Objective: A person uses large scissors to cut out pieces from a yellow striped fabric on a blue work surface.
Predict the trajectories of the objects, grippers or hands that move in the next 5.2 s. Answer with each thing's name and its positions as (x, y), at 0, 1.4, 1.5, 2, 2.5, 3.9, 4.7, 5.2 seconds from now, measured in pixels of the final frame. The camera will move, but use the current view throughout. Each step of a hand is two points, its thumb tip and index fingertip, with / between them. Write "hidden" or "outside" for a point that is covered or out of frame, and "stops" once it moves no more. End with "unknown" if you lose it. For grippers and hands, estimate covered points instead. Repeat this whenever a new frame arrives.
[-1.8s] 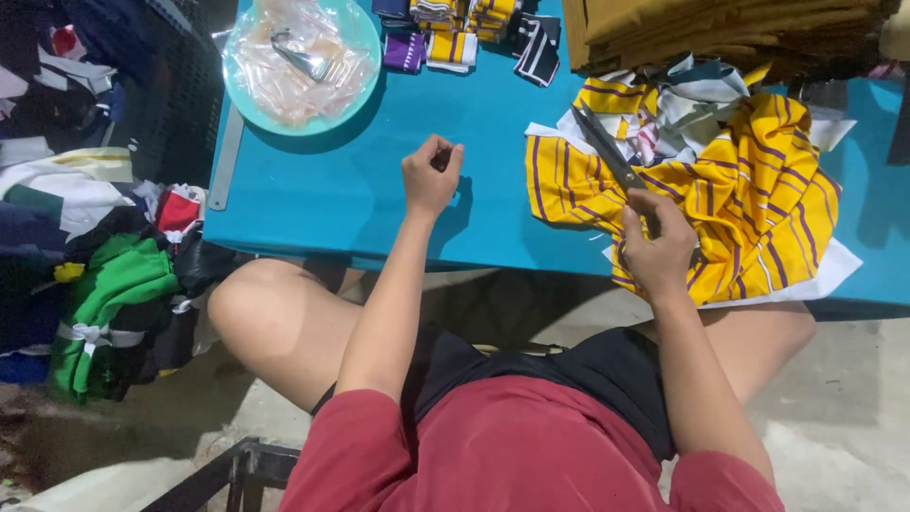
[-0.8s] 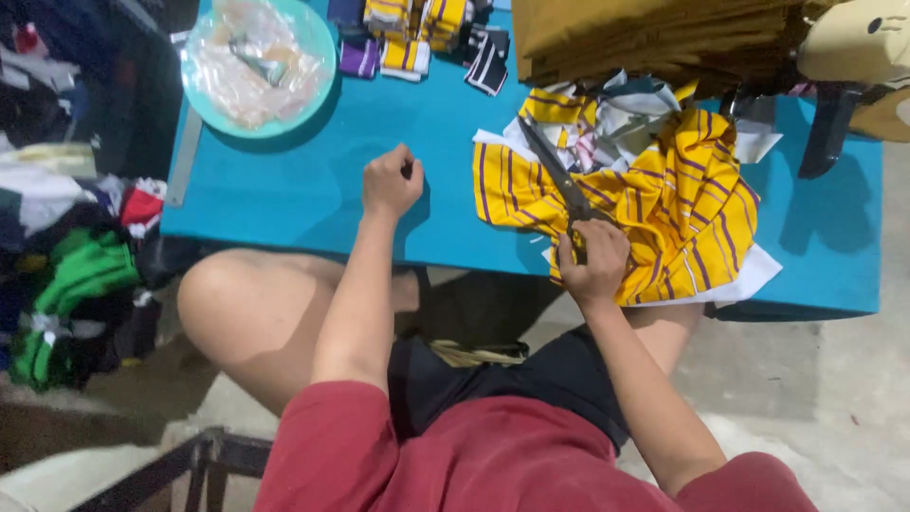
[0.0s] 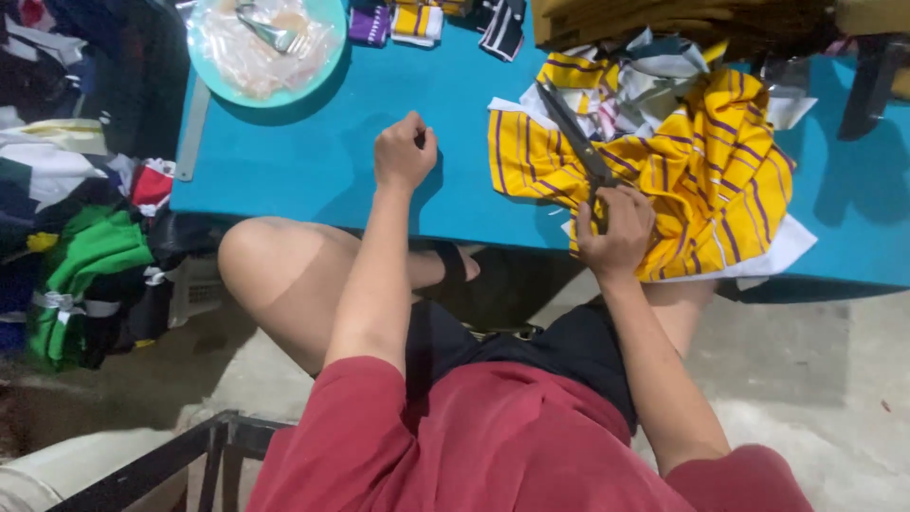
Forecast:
large black scissors: (589, 159) (591, 162) (594, 163) (589, 157) (585, 155) (705, 151) (796, 119) (719, 132)
yellow striped fabric with white backing: (671, 182) (671, 182) (671, 182) (671, 182) (671, 182) (647, 190) (666, 180) (639, 162)
left hand: (426, 130)/(422, 142) (550, 200)/(546, 201) (542, 194)/(536, 189) (539, 199)/(533, 199) (538, 206)/(535, 201) (597, 109)/(576, 68) (603, 150)/(610, 142) (588, 145)/(562, 161)
right hand: (583, 200)/(597, 194) (597, 202)/(615, 181) (596, 205)/(616, 174) (592, 201)/(611, 172) (581, 198)/(608, 175) (675, 170)/(721, 125) (775, 124)/(804, 142) (690, 145)/(704, 149)

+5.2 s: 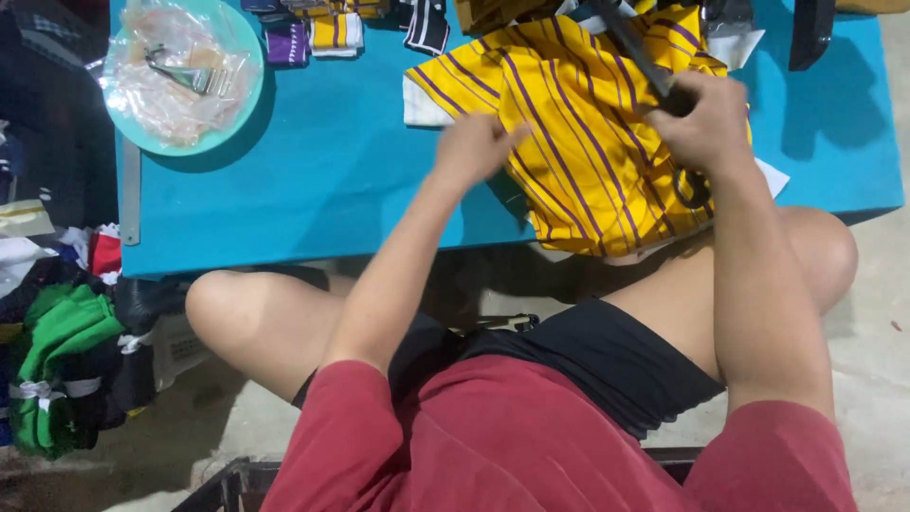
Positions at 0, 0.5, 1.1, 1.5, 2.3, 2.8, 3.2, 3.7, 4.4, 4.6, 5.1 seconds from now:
large black scissors: (665, 88) (635, 109) (680, 77) (636, 122) (674, 70) (625, 116) (699, 42) (667, 79) (705, 63) (696, 78) (632, 96)
yellow striped fabric with white backing: (590, 135) (590, 133) (554, 136) (555, 140) (551, 127) (556, 125) (544, 91) (548, 124) (566, 95) stops
left hand: (533, 129)/(511, 150) (538, 164)/(555, 158) (447, 153)/(447, 129) (475, 209)/(470, 170) (447, 167)/(397, 93) (479, 190)/(461, 106) (443, 151)/(444, 116) (492, 79)/(463, 19) (493, 100)/(461, 104) (470, 174)/(452, 165) (465, 160)/(458, 158)
right hand: (639, 108)/(655, 109) (619, 128)/(637, 83) (651, 99)/(671, 90) (629, 147)/(649, 146) (677, 104)/(684, 74) (626, 137)/(635, 67) (693, 62)/(704, 54) (668, 109)/(672, 63) (685, 82)/(703, 66) (668, 99)/(695, 118) (629, 127)/(646, 128)

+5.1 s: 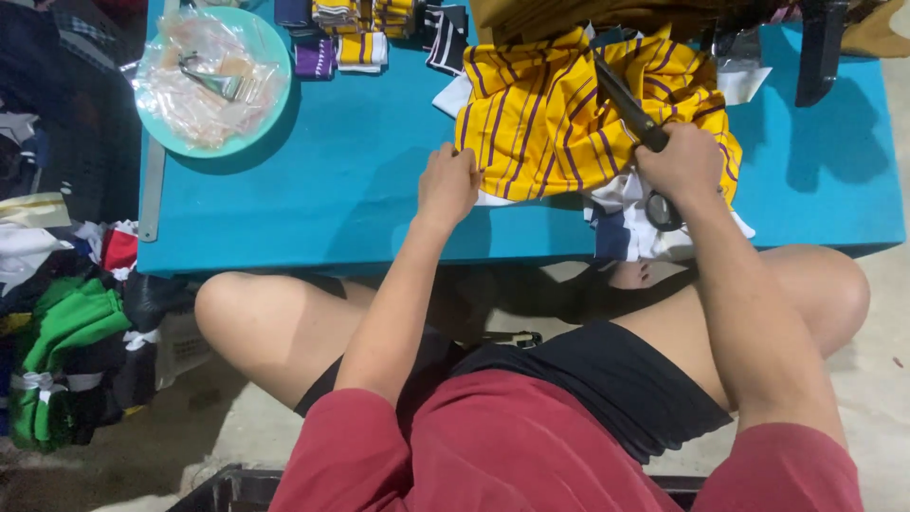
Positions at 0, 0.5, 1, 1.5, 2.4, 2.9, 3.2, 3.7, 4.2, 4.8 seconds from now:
large black scissors: (643, 125) (761, 105) (729, 103) (755, 102) (681, 120) (680, 125) (702, 107) (730, 102) (696, 108) (641, 117)
yellow striped fabric with white backing: (577, 122) (589, 132) (590, 137) (607, 123) (550, 141) (554, 147) (568, 145) (572, 138) (579, 142) (533, 132)
left hand: (480, 177)/(473, 175) (483, 221)/(476, 224) (537, 120)/(539, 112) (538, 83)/(530, 63) (430, 208)/(410, 149) (504, 146)/(489, 104) (561, 134)/(583, 96) (489, 132)/(484, 124) (562, 123)/(558, 102) (464, 72)/(436, 38)
right hand: (640, 155)/(656, 156) (734, 133)/(760, 142) (715, 134)/(736, 142) (730, 121)/(748, 130) (679, 150)/(699, 153) (676, 151)/(684, 143) (691, 131)/(704, 129) (717, 125)/(740, 140) (686, 133)/(711, 88) (640, 143)/(646, 141)

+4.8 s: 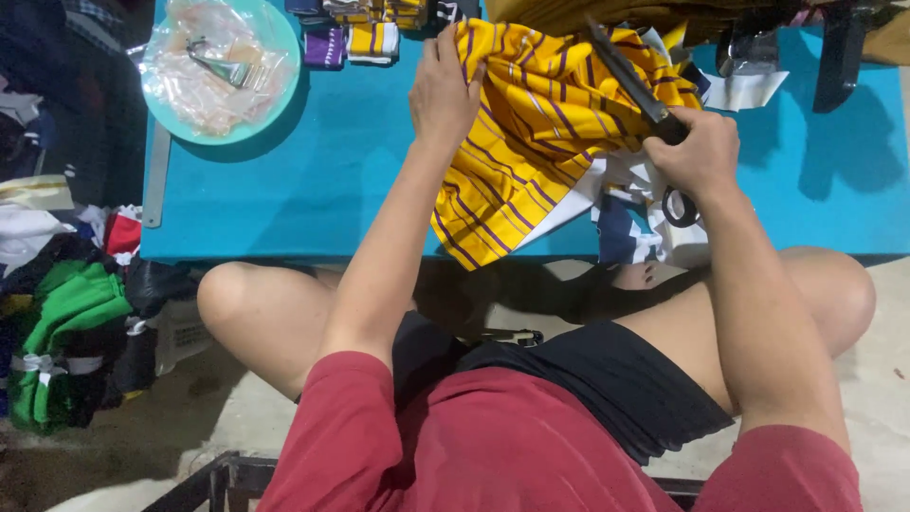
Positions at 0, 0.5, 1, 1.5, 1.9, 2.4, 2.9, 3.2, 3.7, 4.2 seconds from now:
large black scissors: (658, 117) (660, 117) (667, 128) (591, 146) (635, 134) (623, 160) (647, 128) (647, 118) (647, 117) (659, 102)
yellow striped fabric with white backing: (547, 128) (536, 122) (544, 106) (555, 107) (547, 112) (556, 128) (544, 95) (540, 91) (534, 92) (533, 88)
left hand: (480, 64)/(453, 27) (474, 220)/(471, 220) (458, 199)/(445, 160) (447, 177)/(438, 162) (442, 183)/(438, 194) (439, 128)/(437, 141) (455, 19)/outside (457, 57)/(432, 49) (450, 130)/(447, 135) (456, 100)/(457, 120)
right hand: (655, 143)/(662, 141) (657, 142)/(664, 107) (647, 146)/(668, 146) (593, 167)/(607, 156) (625, 164)/(632, 151) (618, 180)/(630, 179) (638, 152)/(644, 142) (635, 140)/(654, 129) (636, 137)/(660, 116) (652, 122)/(678, 105)

